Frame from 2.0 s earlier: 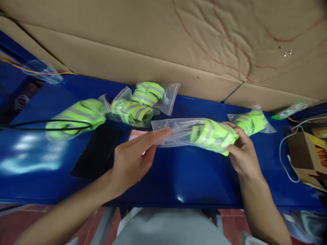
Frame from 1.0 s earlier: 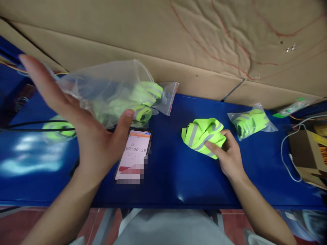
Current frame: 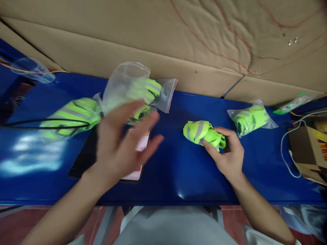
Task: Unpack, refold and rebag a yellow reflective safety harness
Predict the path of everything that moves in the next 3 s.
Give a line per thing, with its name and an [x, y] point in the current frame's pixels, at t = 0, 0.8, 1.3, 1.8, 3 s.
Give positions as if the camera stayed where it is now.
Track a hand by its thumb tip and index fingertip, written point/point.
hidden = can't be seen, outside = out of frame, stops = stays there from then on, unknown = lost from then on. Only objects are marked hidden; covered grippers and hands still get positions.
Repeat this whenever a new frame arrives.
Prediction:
yellow reflective safety harness: [203, 135] [163, 131] [144, 146] [198, 172] [188, 174]
left hand: [159, 140]/[154, 110] [164, 126]/[166, 131] unknown
right hand: [203, 143]/[213, 132] [200, 164]/[196, 156] [195, 152]/[200, 134] [196, 144]/[201, 124] [228, 174]/[211, 139]

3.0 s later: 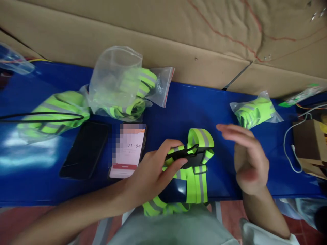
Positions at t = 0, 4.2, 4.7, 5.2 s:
yellow reflective safety harness: [186, 174] hidden hidden [222, 160]

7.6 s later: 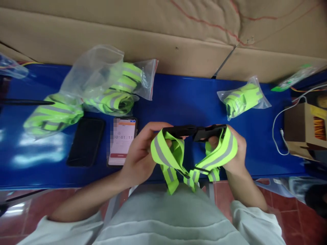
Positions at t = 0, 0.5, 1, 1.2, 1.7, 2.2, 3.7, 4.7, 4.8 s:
yellow reflective safety harness: [193, 155] [187, 154] [184, 142] [186, 161] [176, 168] [173, 160] [177, 148] [189, 124] [189, 127]
left hand: [167, 143]/[171, 130] [171, 146]/[169, 140] [181, 164]/[185, 136] [174, 171]/[171, 139] [154, 189]/[152, 180] [126, 135]/[137, 140] [168, 143]/[159, 143] [145, 105]/[155, 95] [151, 108]/[158, 99]
right hand: [207, 137]/[210, 134] [194, 139]/[193, 133] [178, 171]/[189, 127] [192, 160]/[183, 137] [203, 165]/[185, 147] [231, 147]/[225, 152] [194, 135]/[195, 119] [250, 108]/[222, 88] [239, 99]/[221, 85]

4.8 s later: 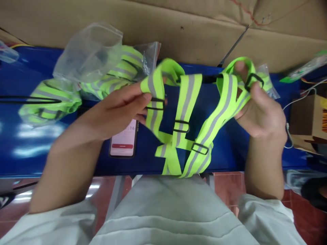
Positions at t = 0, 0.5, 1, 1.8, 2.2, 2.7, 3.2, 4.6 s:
yellow reflective safety harness: [195, 116] [191, 119] [190, 125] [194, 133] [193, 135] [199, 131] [203, 132] [195, 144]
left hand: [154, 93]/[161, 85] [154, 100]/[147, 73] [173, 153]/[173, 143] [174, 180]/[171, 157] [174, 162]/[165, 150] [170, 174]/[171, 176] [174, 162]/[175, 148] [183, 127]/[177, 129]
right hand: [252, 85]/[231, 70] [238, 92]/[231, 87] [195, 135]/[176, 131] [203, 126]/[197, 128] [217, 111]/[209, 113] [228, 93]/[219, 87] [186, 136]/[180, 137] [214, 113]/[215, 107]

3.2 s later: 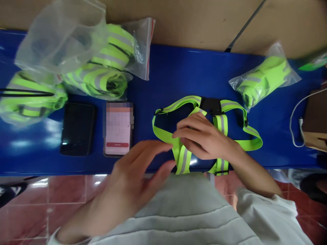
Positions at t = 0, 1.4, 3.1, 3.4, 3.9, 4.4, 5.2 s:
yellow reflective safety harness: [205, 133] [195, 149] [188, 138] [186, 144] [192, 133] [185, 137] [190, 142]
left hand: [171, 166]/[173, 150] [181, 129]/[175, 130] [171, 97]/[196, 125] [179, 135]/[201, 124] [182, 111]/[185, 108] [199, 136]/[195, 116] [198, 150]/[197, 146]
right hand: [185, 137]/[178, 137] [220, 112]/[221, 104] [206, 107]/[184, 110] [210, 107]/[188, 110] [225, 89]/[191, 90] unknown

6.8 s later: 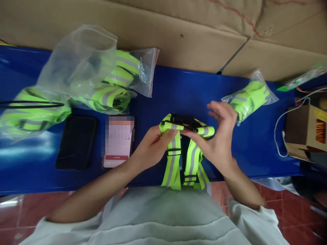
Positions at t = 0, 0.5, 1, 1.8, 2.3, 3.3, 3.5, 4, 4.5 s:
yellow reflective safety harness: [185, 148] [185, 145] [189, 147] [182, 149] [184, 150] [184, 155] [183, 151] [192, 146] [183, 148]
left hand: [185, 126]/[189, 135] [181, 125]/[187, 127] [184, 130]/[189, 133] [192, 147]/[195, 144] [195, 155]/[189, 154] [194, 163]/[198, 162] [196, 163]/[194, 156] [204, 165]/[204, 166] [197, 160]/[198, 165]
right hand: [188, 133]/[202, 110] [189, 133]/[185, 136] [190, 139]/[183, 138] [187, 142]/[183, 118] [196, 129]/[205, 142] [180, 164]/[176, 134] [181, 152]/[178, 136] [195, 130]/[197, 131] [192, 134]/[185, 122]

